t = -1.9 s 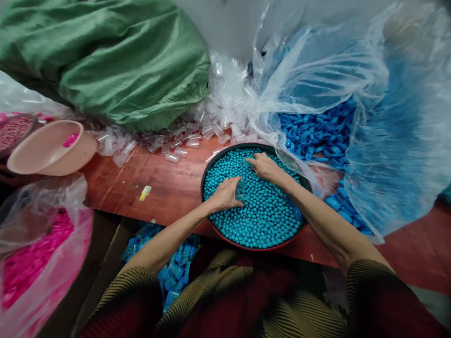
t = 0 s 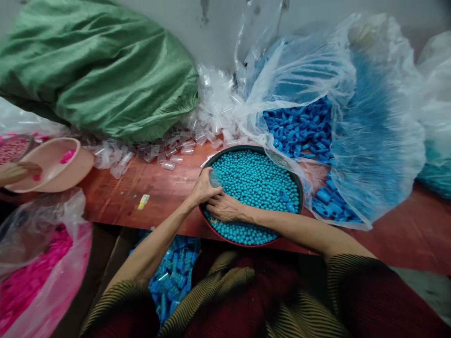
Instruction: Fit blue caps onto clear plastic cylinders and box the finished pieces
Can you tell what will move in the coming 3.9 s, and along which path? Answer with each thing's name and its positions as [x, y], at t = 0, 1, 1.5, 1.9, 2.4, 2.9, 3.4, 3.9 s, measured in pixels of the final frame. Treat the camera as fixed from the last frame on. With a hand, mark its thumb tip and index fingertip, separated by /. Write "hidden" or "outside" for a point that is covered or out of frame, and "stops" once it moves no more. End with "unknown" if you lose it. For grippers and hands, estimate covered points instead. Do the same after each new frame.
bunch of clear plastic cylinders: [214, 179] [219, 195] [228, 191] [233, 189] [240, 183] [236, 179] [235, 185] [241, 188]
left hand: [220, 187]/[214, 169] [216, 197]/[215, 182] [231, 196]/[225, 180] [244, 197]/[232, 176] [249, 196]/[237, 171] [251, 193]/[243, 172] [238, 191]/[236, 180] [245, 191]/[243, 184]
right hand: [212, 216]/[207, 211] [250, 160]/[247, 157] [233, 165]/[227, 172] [231, 163]/[225, 166] [238, 160]/[239, 168] [233, 177]/[230, 171] [266, 185]/[259, 182] [262, 215]/[260, 202]

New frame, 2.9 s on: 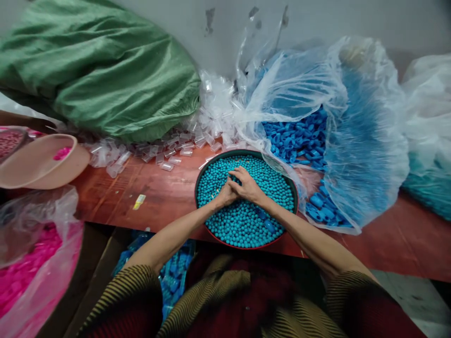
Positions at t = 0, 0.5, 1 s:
bunch of clear plastic cylinders: [233, 182] [233, 188] [237, 191]
left hand: [247, 197]/[240, 176] [234, 194]/[234, 183] [242, 194]/[240, 187]
right hand: [231, 180]/[227, 174] [263, 189]/[256, 186] [258, 218]/[256, 206]

